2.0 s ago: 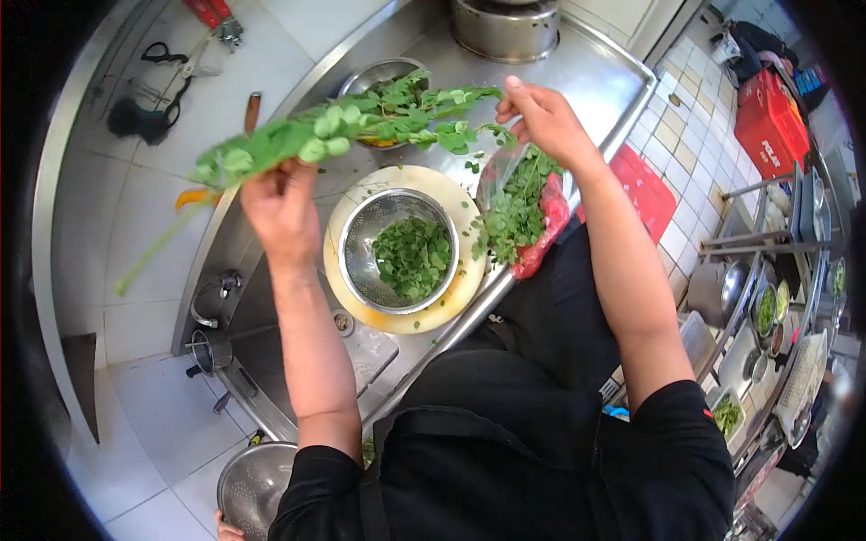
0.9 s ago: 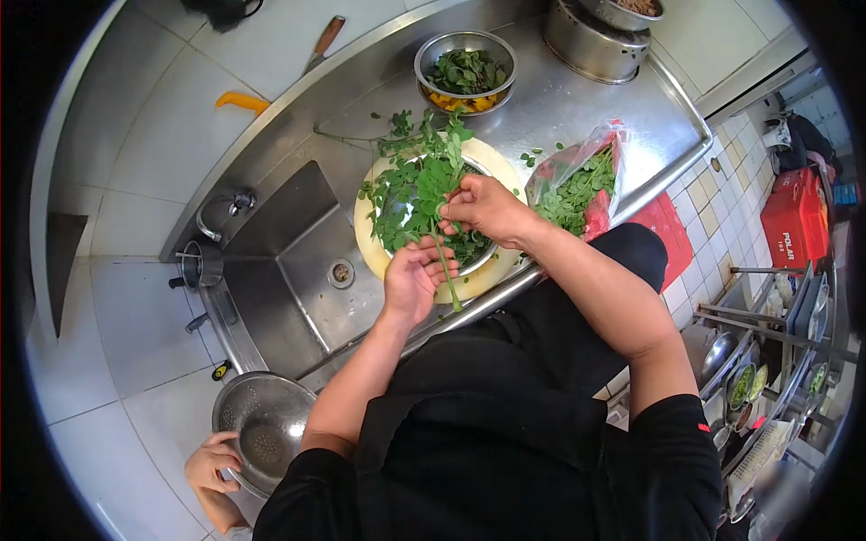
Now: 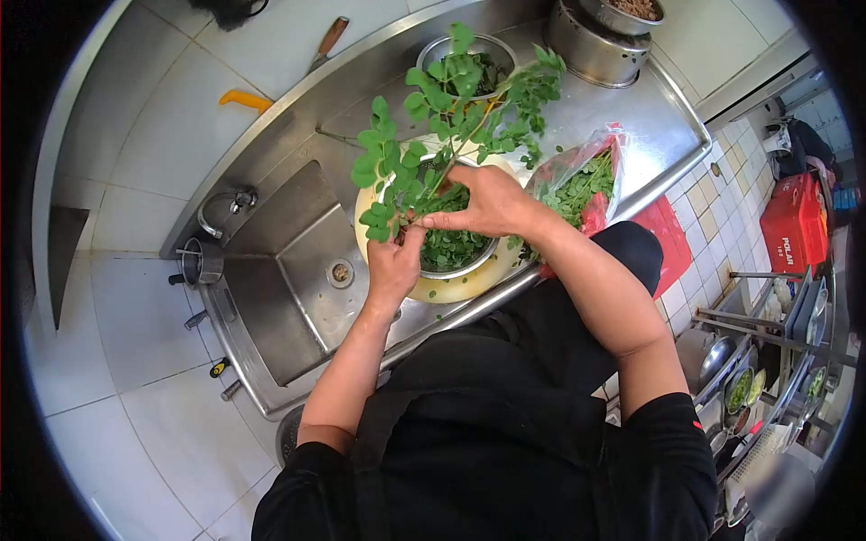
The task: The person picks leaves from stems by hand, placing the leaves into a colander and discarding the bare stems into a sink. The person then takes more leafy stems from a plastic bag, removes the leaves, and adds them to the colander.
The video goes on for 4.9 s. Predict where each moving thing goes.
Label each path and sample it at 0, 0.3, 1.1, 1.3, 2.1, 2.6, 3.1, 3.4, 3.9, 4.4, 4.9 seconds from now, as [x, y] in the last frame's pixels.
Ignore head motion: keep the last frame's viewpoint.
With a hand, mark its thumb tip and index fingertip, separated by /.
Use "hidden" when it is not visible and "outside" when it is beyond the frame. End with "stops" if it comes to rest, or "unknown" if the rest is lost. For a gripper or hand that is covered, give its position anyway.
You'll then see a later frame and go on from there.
leafy green branch: [453, 135] [435, 127] [428, 127] [420, 135] [396, 141] [353, 145] [321, 146] [322, 149] [342, 144] [358, 141] [365, 142]
left hand: [422, 217]/[421, 211] [414, 212]/[415, 211] [415, 214]/[416, 217] [410, 221]/[412, 228] [391, 226]/[392, 232] [350, 231]/[353, 238] [332, 224]/[336, 231] [333, 226]/[339, 234] [335, 222]/[345, 218] [341, 217]/[342, 212] [332, 215]/[338, 215]
right hand: [432, 222]/[449, 184] [436, 207]/[437, 198] [433, 208]/[432, 208] [432, 213]/[430, 214] [439, 212]/[438, 211] [445, 207]/[442, 205] [464, 198]/[443, 187] [475, 194]/[445, 177] [462, 204]/[457, 194] [449, 218]/[444, 208] [456, 210]/[448, 199]

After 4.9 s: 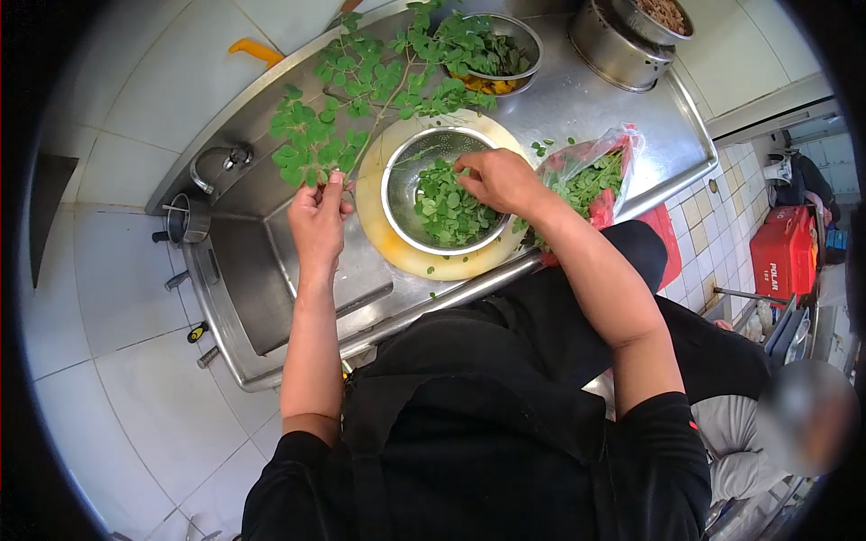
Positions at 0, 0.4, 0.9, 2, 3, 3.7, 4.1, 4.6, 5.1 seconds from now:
leafy green branch: [386, 103] [404, 117] [494, 227] [522, 271] [508, 251] [404, 97] [470, 127] [474, 119] [474, 119]
left hand: [340, 175]/[346, 176] [349, 181]/[352, 187] [381, 209]/[375, 205] [392, 243]/[388, 244] [372, 255]/[372, 255] [316, 194]/[320, 196] [404, 184]/[400, 182] [463, 174]/[458, 162] [451, 184]/[446, 187]
right hand: [469, 185]/[461, 174] [466, 215]/[464, 201] [413, 211]/[388, 180] [404, 237]/[400, 218] [445, 204]/[442, 196] [558, 96]/[555, 94] [522, 127]/[519, 126] [474, 167]/[470, 163] [461, 180]/[457, 173]

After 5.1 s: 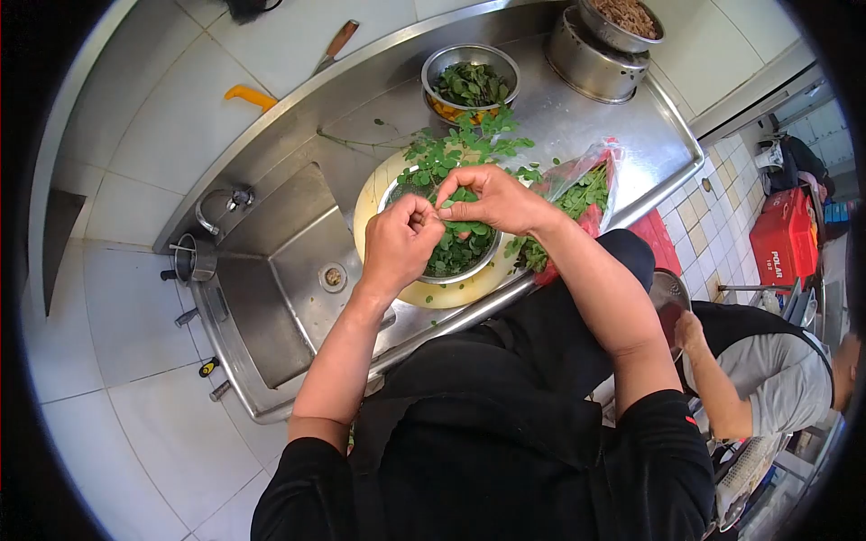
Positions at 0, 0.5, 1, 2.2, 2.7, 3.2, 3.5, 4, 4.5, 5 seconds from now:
left hand: [436, 217]/[432, 220] [429, 220]/[423, 218] [384, 208]/[379, 209] [432, 244]/[427, 233] [444, 225]/[442, 222] [431, 227]/[432, 229] [394, 287]/[392, 293] [331, 456]/[324, 445] [350, 399]/[346, 392] [365, 330]/[361, 318]
right hand: [445, 213]/[441, 206] [442, 216]/[440, 212] [454, 206]/[453, 200] [446, 220]/[437, 213] [452, 220]/[444, 213] [451, 214]/[443, 204] [460, 198]/[452, 192] [466, 218]/[443, 212] [460, 239]/[457, 222] [469, 223]/[463, 216]

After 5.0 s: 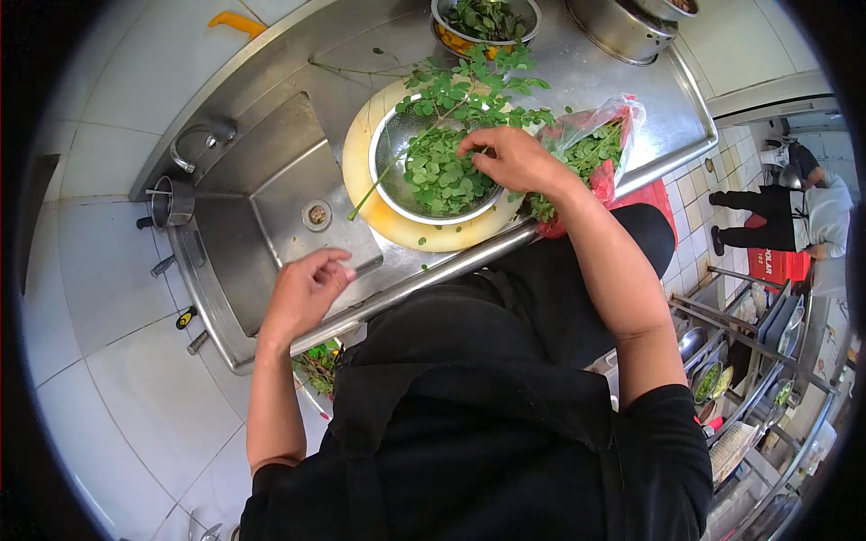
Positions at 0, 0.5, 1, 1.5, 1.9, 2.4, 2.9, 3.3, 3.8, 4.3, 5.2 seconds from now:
leafy green branch: [464, 97] [464, 97] [477, 86] [471, 164] [482, 180] [504, 200] [501, 207] [496, 209] [489, 203] [475, 202] [329, 195]
left hand: [352, 275]/[348, 260] [415, 128]/[412, 123] [436, 124]/[432, 121] [409, 135]/[419, 124] [419, 152]/[426, 144] [417, 162]/[423, 151] [410, 174]/[415, 164] [402, 179]/[408, 167] [388, 183]/[393, 169] [370, 188]/[375, 172] [249, 216]/[249, 206]
right hand: [477, 160]/[469, 152] [489, 144]/[486, 134] [498, 125]/[499, 112] [455, 149]/[469, 100] [452, 157]/[452, 135] [464, 139]/[458, 133] [470, 136]/[461, 134] [474, 143]/[462, 138] [482, 133]/[470, 128] [485, 133]/[472, 126] [494, 99]/[460, 85]

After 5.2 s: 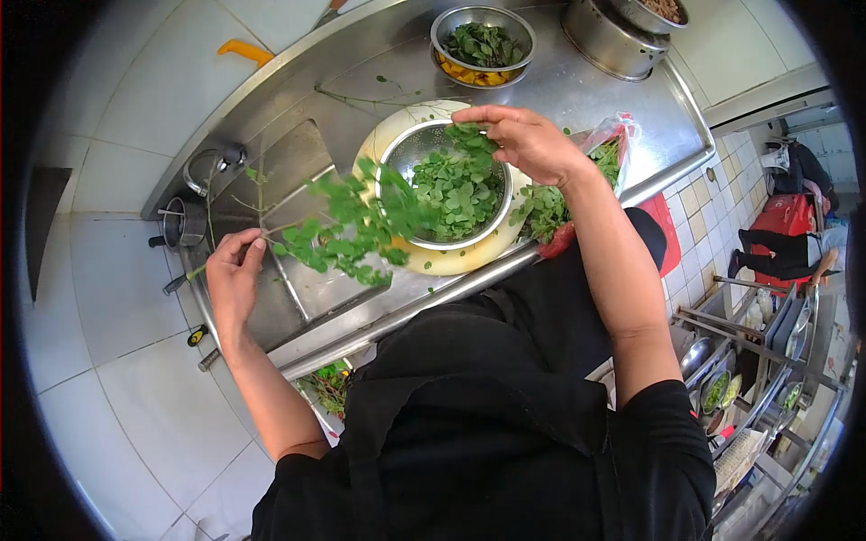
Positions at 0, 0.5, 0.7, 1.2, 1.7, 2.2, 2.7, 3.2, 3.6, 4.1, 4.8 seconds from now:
leafy green branch: [338, 223] [330, 126] [408, 98] [452, 113] stops
left hand: [262, 242]/[262, 232] [309, 200]/[308, 196] [368, 159]/[367, 156] [419, 150]/[413, 146] [403, 150]/[396, 136] [476, 194]/[473, 160] [454, 192]/[453, 180] [470, 179]/[468, 171] [381, 256]/[379, 256] [345, 347]/[335, 326] [445, 196]/[442, 190]
right hand: [491, 128]/[459, 115] [479, 164]/[454, 154] [478, 165]/[466, 155] [469, 191]/[470, 172] [479, 186]/[482, 179] [490, 185]/[489, 182] [500, 170]/[500, 167] [496, 171]/[496, 168] [491, 186]/[489, 182] [479, 200]/[468, 194] [471, 200]/[466, 192]

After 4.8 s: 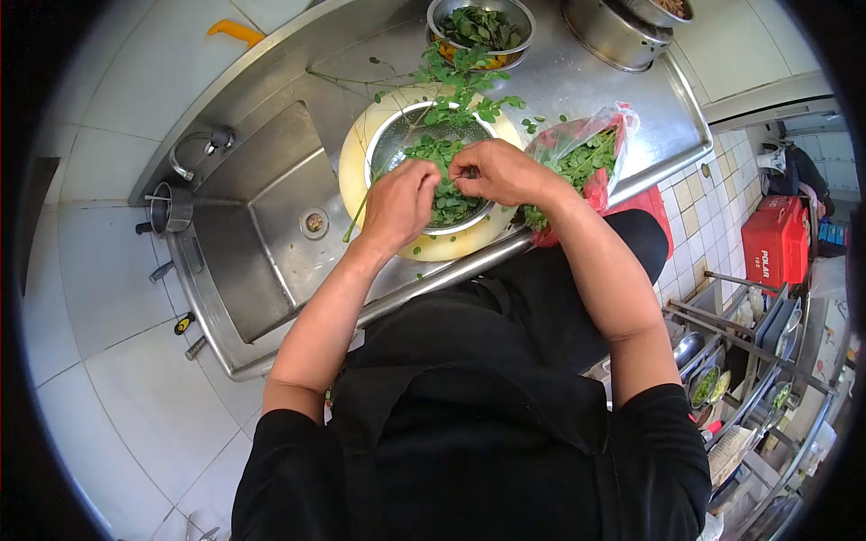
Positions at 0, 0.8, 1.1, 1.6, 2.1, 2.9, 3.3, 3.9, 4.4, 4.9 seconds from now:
left hand: [437, 179]/[433, 173] [338, 355]/[333, 351] [328, 336]/[319, 322] [434, 184]/[436, 164] [417, 162]/[412, 159] [330, 337]/[322, 324] [557, 449]/[578, 462] [546, 469]/[582, 482] [486, 298]/[484, 279] [434, 172]/[421, 152]
right hand: [463, 184]/[458, 176] [447, 165]/[444, 154] [461, 174]/[450, 162] [452, 193]/[437, 152] [466, 170]/[458, 143] [463, 189]/[445, 177] [462, 167]/[450, 148] [464, 158]/[457, 153] [431, 162]/[432, 153] [441, 158]/[441, 159]

